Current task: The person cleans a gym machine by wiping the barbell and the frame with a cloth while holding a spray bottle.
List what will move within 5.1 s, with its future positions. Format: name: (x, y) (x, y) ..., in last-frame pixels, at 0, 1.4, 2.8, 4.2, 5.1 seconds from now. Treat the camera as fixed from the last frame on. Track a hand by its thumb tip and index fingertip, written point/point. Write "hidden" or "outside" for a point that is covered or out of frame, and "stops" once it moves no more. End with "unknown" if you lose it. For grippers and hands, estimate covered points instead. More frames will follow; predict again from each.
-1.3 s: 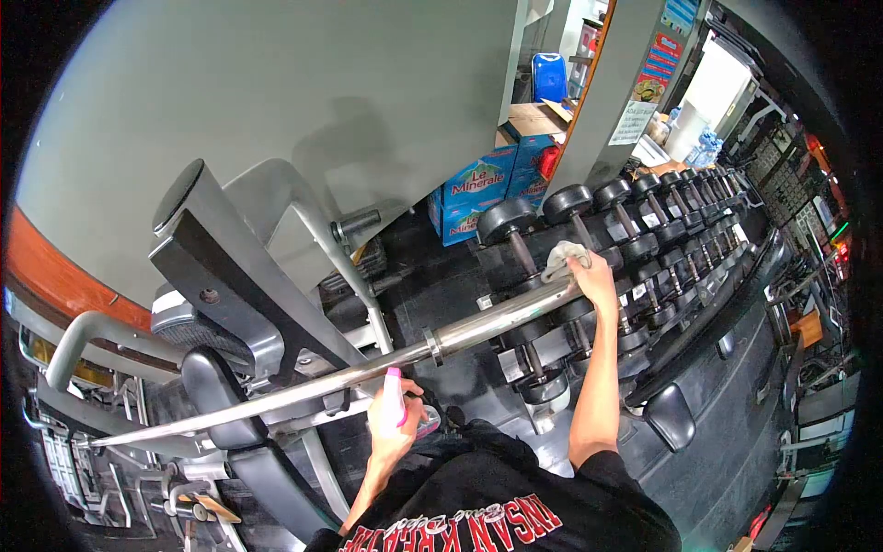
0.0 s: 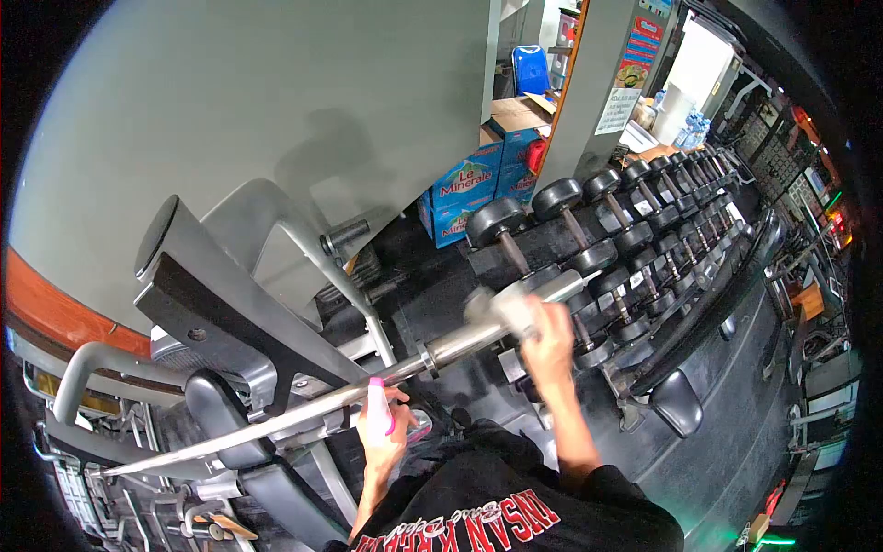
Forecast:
gray cleaning cloth: (499, 306) (571, 274) (563, 262) (531, 290) (550, 282)
pink and white spray bottle: (382, 411) (382, 416) (407, 422) (408, 419) (416, 413)
left hand: (401, 406)/(396, 389) (401, 413)/(397, 401) (424, 420)/(425, 409) (429, 410)/(426, 402) (436, 405)/(434, 396)
right hand: (531, 332)/(532, 295) (580, 292)/(587, 253) (578, 267)/(586, 245) (552, 311)/(549, 287) (570, 291)/(573, 267)

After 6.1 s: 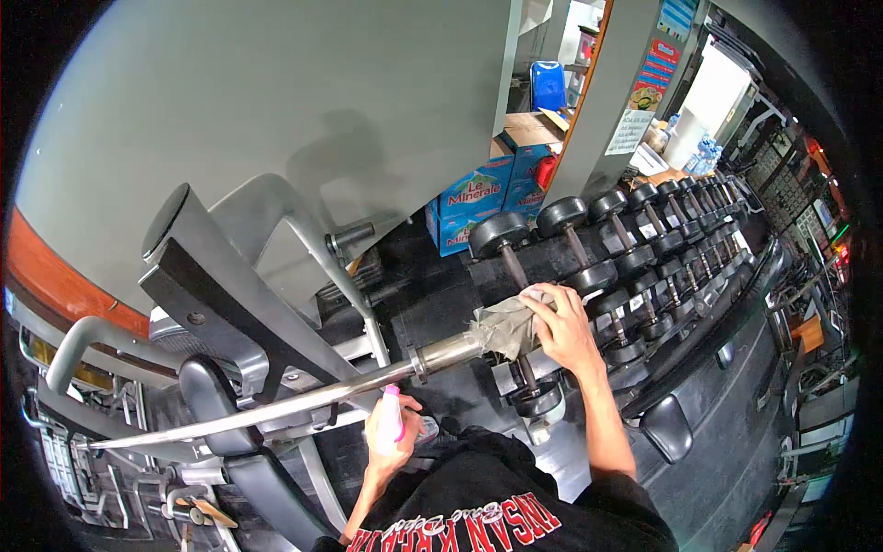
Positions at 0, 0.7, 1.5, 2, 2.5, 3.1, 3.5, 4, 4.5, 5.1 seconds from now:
gray cleaning cloth: (506, 327) (527, 298) (456, 325) (419, 355) (558, 292) (558, 285) (412, 355) (483, 309) (555, 290) (569, 284)
left hand: (414, 410)/(410, 400) (413, 413)/(411, 404) (412, 410)/(408, 399) (412, 410)/(408, 397) (408, 413)/(406, 402) (403, 413)/(402, 402) (402, 411)/(401, 400) (398, 415)/(395, 406) (401, 421)/(399, 408) (404, 425)/(402, 414)
right hand: (533, 319)/(528, 293) (559, 315)/(553, 286) (497, 345)/(476, 326) (439, 367)/(417, 349) (566, 268)/(564, 258) (571, 292)/(570, 271) (436, 365)/(416, 349) (502, 326)/(488, 304) (576, 288)/(564, 266) (579, 283)/(573, 274)

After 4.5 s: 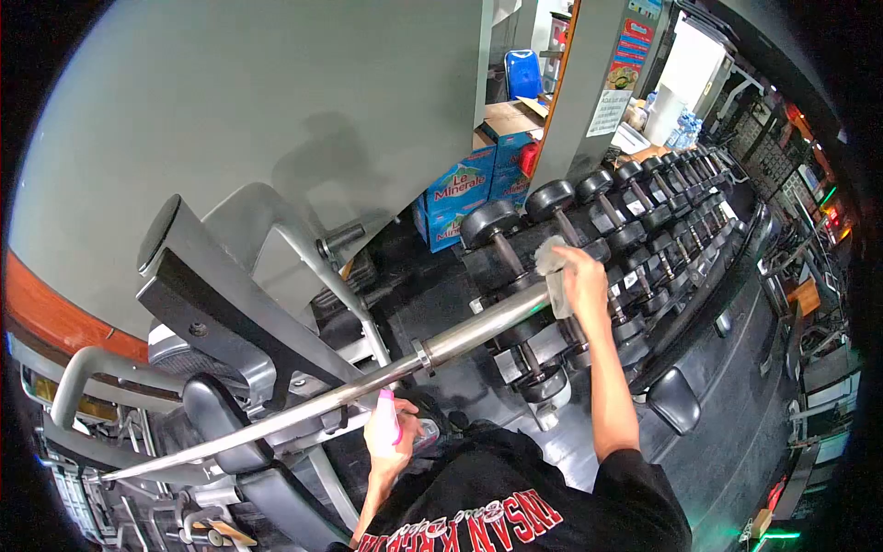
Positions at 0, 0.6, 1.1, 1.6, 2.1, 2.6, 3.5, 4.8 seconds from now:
gray cleaning cloth: (552, 270) (564, 264) (473, 328) (500, 324) (495, 330) (515, 308) (398, 240) (263, 293)
pink and white spray bottle: (390, 421) (396, 424) (400, 408) (408, 416) (438, 479) (446, 516) (352, 383) (379, 397)
left hand: (413, 416)/(409, 403) (416, 420)/(413, 409) (419, 401)/(415, 391) (428, 409)/(423, 398) (454, 468)/(444, 459) (460, 501)/(453, 497) (359, 348)/(345, 365) (385, 358)/(361, 366)
right hand: (572, 267)/(558, 246) (574, 263)/(568, 255) (512, 331)/(478, 312) (531, 328)/(515, 295) (518, 335)/(514, 301) (535, 294)/(519, 288) (405, 208)/(367, 222) (283, 320)/(255, 284)

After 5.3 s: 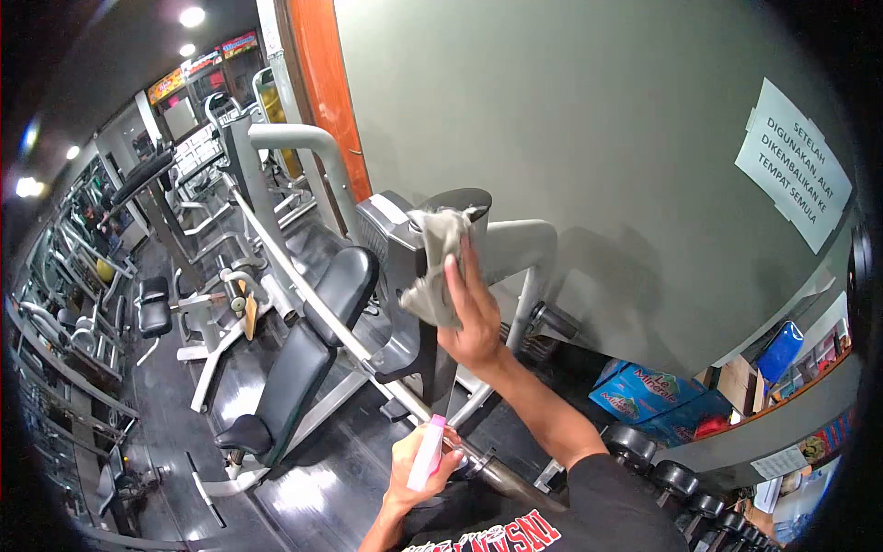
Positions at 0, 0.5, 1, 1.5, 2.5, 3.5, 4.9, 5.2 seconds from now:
gray cleaning cloth: (436, 266) (416, 262) (451, 238) (510, 195) (467, 313) (447, 265) (451, 335) (433, 249)
pink and white spray bottle: (429, 455) (431, 451) (431, 452) (426, 449) (412, 445) (426, 438) (433, 441) (441, 445)
left hand: (461, 450)/(448, 433) (465, 446)/(455, 424) (462, 447)/(454, 431) (459, 445)/(449, 428) (445, 445)/(439, 430) (458, 430)/(447, 413) (465, 434)/(457, 416) (470, 439)/(465, 420)
right hand: (445, 304)/(445, 253) (422, 296)/(416, 250) (448, 262)/(450, 213) (530, 206)/(491, 179) (463, 333)/(481, 303) (441, 294)/(466, 258) (425, 347)/(435, 321) (419, 288)/(439, 245)

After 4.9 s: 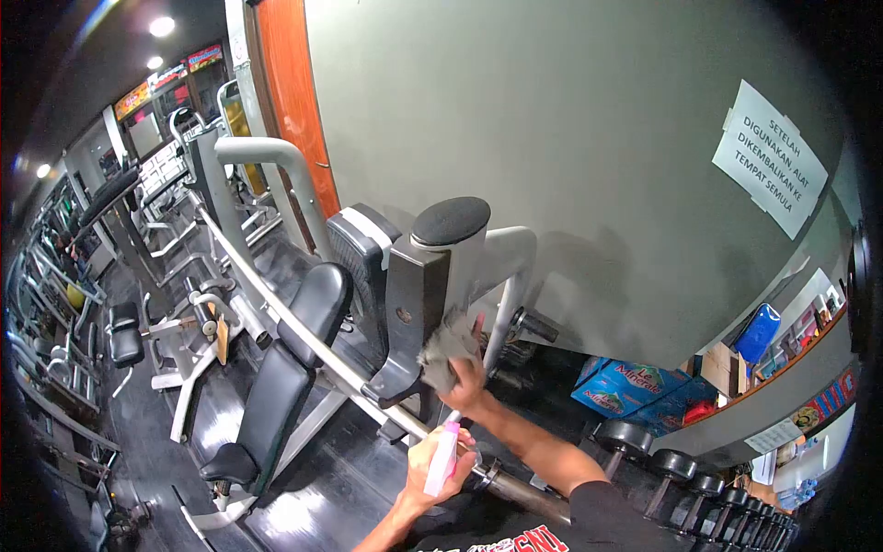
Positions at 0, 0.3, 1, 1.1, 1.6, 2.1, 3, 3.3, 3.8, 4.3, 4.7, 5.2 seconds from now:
gray cleaning cloth: (448, 351) (435, 263) (490, 219) (499, 230) (496, 233) (524, 223) (536, 240) (499, 216) (492, 255) (505, 246) (535, 241) (512, 245)
pink and white spray bottle: (443, 461) (452, 464) (449, 467) (452, 462) (449, 450) (444, 436) (474, 435) (460, 442) (453, 451) (468, 447) (465, 450) (459, 455)
left hand: (474, 450)/(466, 434) (480, 454)/(474, 436) (479, 452)/(471, 438) (480, 450)/(474, 434) (482, 443)/(476, 427) (480, 423)/(472, 413) (503, 425)/(497, 420) (495, 432)/(487, 424) (486, 441)/(480, 432) (499, 438)/(493, 426) (496, 441)/(488, 427) (491, 446)/(481, 434)
right hand: (421, 364)/(431, 337) (420, 305)/(444, 258) (506, 238)/(494, 206) (515, 239)/(500, 211) (520, 245)/(496, 217) (544, 237)/(530, 220) (541, 242)/(542, 242) (517, 237)/(510, 199) (494, 290)/(504, 237) (509, 281)/(516, 241) (539, 258)/(545, 235) (528, 278)/(525, 243)

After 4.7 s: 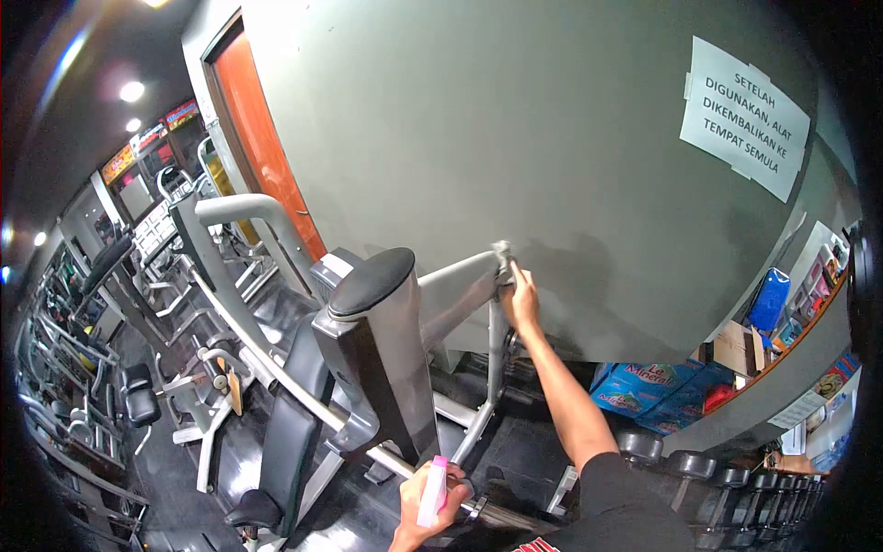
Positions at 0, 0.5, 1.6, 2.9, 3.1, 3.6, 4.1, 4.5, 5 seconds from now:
gray cleaning cloth: (504, 264) (473, 277) (478, 291) (432, 371) (439, 365) (437, 363) (497, 302) (464, 298) (430, 296)
right hand: (511, 281)/(513, 255) (497, 306)/(484, 272) (469, 316)/(478, 298) (437, 366)/(431, 354) (444, 361)/(440, 345) (434, 362)/(445, 343) (487, 303)/(500, 298) (475, 319)/(465, 298) (439, 332)/(428, 297)

